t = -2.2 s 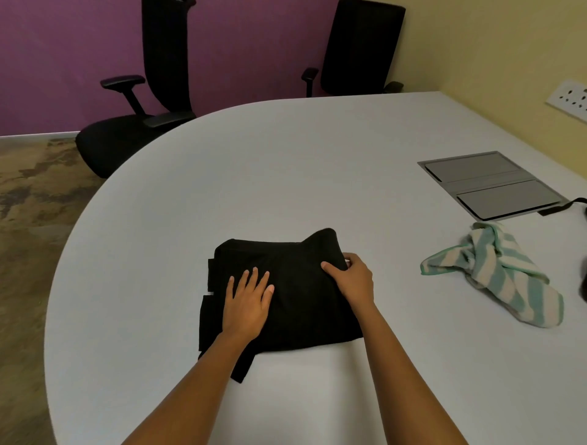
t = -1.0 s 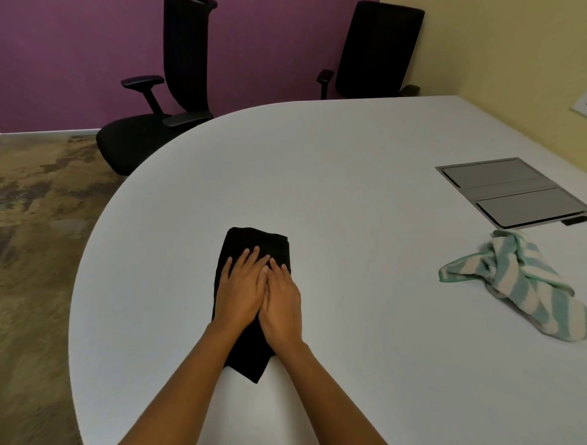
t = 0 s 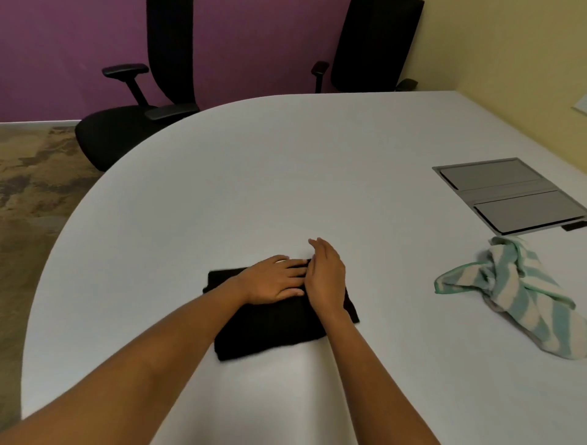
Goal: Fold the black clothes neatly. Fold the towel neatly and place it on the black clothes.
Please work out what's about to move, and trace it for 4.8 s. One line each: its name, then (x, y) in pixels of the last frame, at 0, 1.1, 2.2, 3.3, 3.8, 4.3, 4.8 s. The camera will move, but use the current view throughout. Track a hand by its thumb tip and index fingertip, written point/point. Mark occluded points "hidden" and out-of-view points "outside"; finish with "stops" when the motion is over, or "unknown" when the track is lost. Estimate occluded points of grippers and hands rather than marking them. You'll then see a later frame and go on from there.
black garment: (277, 310) (296, 301) (301, 301) (281, 297) stops
green and white striped towel: (516, 293) (516, 293) (516, 293) (516, 293) (510, 286) (494, 284) (502, 294)
left hand: (305, 289)/(311, 278) (252, 257)/(246, 240) (291, 290)/(283, 275) (426, 304)/(409, 287) (471, 291)/(467, 275) (462, 282)/(454, 266) (447, 265)/(443, 257)
right hand: (318, 254)/(313, 239) (358, 278)/(363, 267) (322, 299)/(323, 272) (502, 306)/(498, 295) (559, 302)/(558, 292) (515, 279)/(524, 271) outside

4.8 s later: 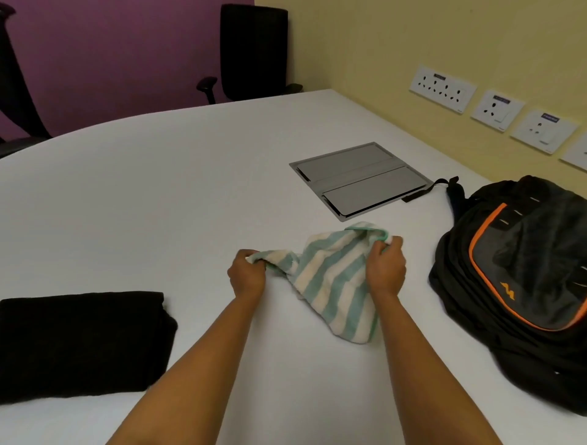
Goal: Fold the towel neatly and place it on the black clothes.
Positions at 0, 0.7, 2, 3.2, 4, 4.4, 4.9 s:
green and white striped towel: (335, 277) (298, 301) (299, 177) (295, 305) (297, 308) (290, 290) (284, 293)
left hand: (257, 262)/(257, 254) (272, 173)/(280, 168) (117, 2)/outside (232, 229)/(232, 227) (255, 233)/(252, 226) (246, 207)/(246, 201) (258, 220)/(260, 215)
right hand: (386, 242)/(385, 244) (261, 203)/(276, 167) outside/(570, 40) (380, 261)/(375, 261) (338, 271)/(338, 269) (357, 265)/(345, 255) (305, 251)/(294, 222)

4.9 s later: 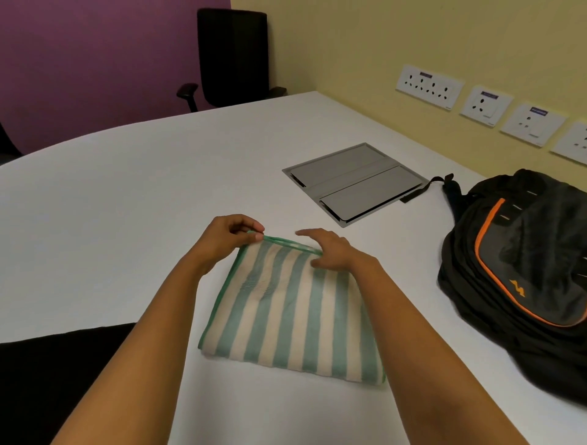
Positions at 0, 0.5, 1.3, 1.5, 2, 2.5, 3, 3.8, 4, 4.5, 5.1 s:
green and white striped towel: (292, 309) (281, 293) (307, 342) (308, 339) (309, 337) (314, 343) (269, 349) (270, 342) (271, 341) (274, 341) (282, 351)
left hand: (261, 236)/(263, 231) (223, 210)/(229, 209) (199, 366)/(217, 365) (252, 302)/(254, 299) (259, 323)/(248, 293) (260, 343)/(242, 304) (218, 294)/(242, 296) (270, 308)/(258, 278) (253, 295)/(238, 273) (270, 285)/(258, 269) (274, 304)/(276, 287)
right hand: (311, 263)/(297, 234) (328, 271)/(335, 264) (408, 396)/(386, 386) (363, 306)/(362, 294) (371, 312)/(401, 305) (376, 308)/(389, 310) (253, 294)/(262, 285) (280, 308)/(286, 299) (289, 307)/(299, 281) (290, 283)/(295, 272) (321, 315)/(301, 295)

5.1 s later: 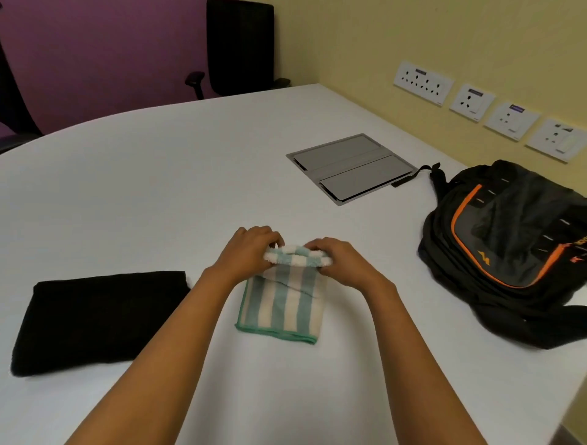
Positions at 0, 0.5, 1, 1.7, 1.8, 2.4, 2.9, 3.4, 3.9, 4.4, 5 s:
green and white striped towel: (286, 292) (285, 298) (288, 302) (299, 269) (309, 251) (293, 308) (296, 297) (310, 312) (307, 313) (286, 295) (200, 269)
left hand: (281, 255)/(283, 243) (248, 327)/(267, 302) (287, 291)/(284, 271) (268, 262)/(262, 250) (258, 249)/(263, 244) (286, 298)/(279, 277) (271, 288)/(270, 269) (297, 324)/(300, 289) (313, 317)/(302, 287) (253, 269)/(237, 271) (124, 259)/(138, 261)
right hand: (318, 264)/(302, 249) (324, 338)/(296, 312) (294, 295)/(297, 271) (317, 263)/(316, 248) (305, 271)/(298, 258) (300, 296)/(314, 291) (296, 288)/(304, 283) (327, 328)/(352, 304) (318, 311)/(342, 296) (280, 284)/(287, 265) (177, 269)/(206, 268)

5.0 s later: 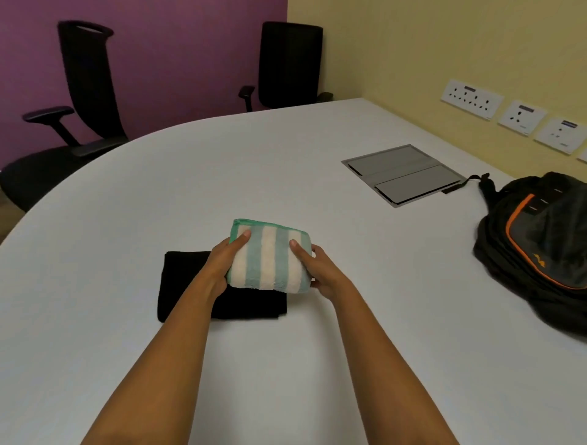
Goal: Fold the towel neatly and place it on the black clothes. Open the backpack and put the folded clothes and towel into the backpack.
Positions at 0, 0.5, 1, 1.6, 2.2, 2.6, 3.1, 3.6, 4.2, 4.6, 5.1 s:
green and white striped towel: (269, 257) (232, 277) (234, 281) (214, 282) stops
black and orange backpack: (541, 244) (541, 244) (541, 244) (541, 244) (574, 243) (564, 245) (550, 251) (476, 270) (391, 272) (379, 254) (376, 249)
left hand: (252, 231)/(254, 236) (193, 259)/(182, 244) (223, 268)/(220, 249) (337, 235)/(331, 223) (493, 229)/(479, 226) (514, 241)/(488, 227) (486, 247)/(466, 234) (416, 279)/(397, 270) (345, 300)/(327, 295) (338, 285)/(320, 277) (404, 254)/(399, 236)
right hand: (290, 243)/(301, 247) (244, 267)/(266, 248) (234, 274)/(246, 252) (362, 242)/(363, 233) (560, 270)/(579, 273) (579, 286)/outside (560, 290)/outside (500, 316)/(541, 323) (436, 311)/(450, 296) (424, 286)/(438, 273) (440, 234)/(442, 219)

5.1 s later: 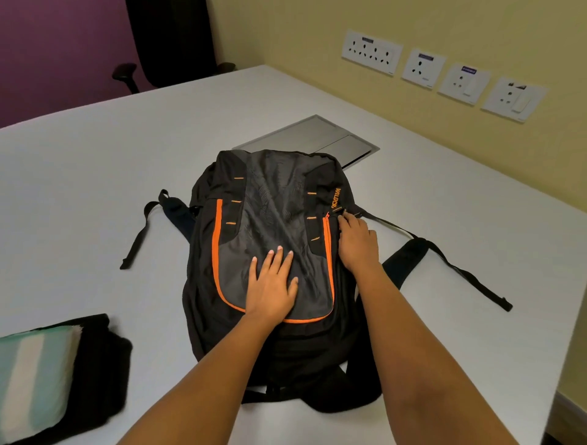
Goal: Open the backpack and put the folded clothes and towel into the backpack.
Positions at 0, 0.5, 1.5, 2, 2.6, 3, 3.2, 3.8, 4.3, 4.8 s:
black and orange backpack: (272, 261) (281, 260) (283, 260) (286, 263) (291, 275) (295, 288) (289, 294) (275, 296) (272, 301) (255, 302)
left hand: (296, 271)/(290, 246) (336, 267)/(333, 245) (331, 265)/(331, 242) (339, 268)/(331, 260) (336, 298)/(326, 295) (327, 274)/(336, 278) (327, 258)/(334, 265) (287, 326)/(275, 319) (241, 332)/(244, 334) (192, 306)/(192, 305)
right hand: (341, 230)/(343, 210) (346, 227)/(344, 216) (348, 251)/(348, 245) (339, 318)/(344, 313) (346, 323)/(342, 310) (302, 356)/(293, 342) (291, 334)/(289, 339) (319, 276)/(314, 293) (324, 273)/(322, 289) (234, 303)/(241, 267)

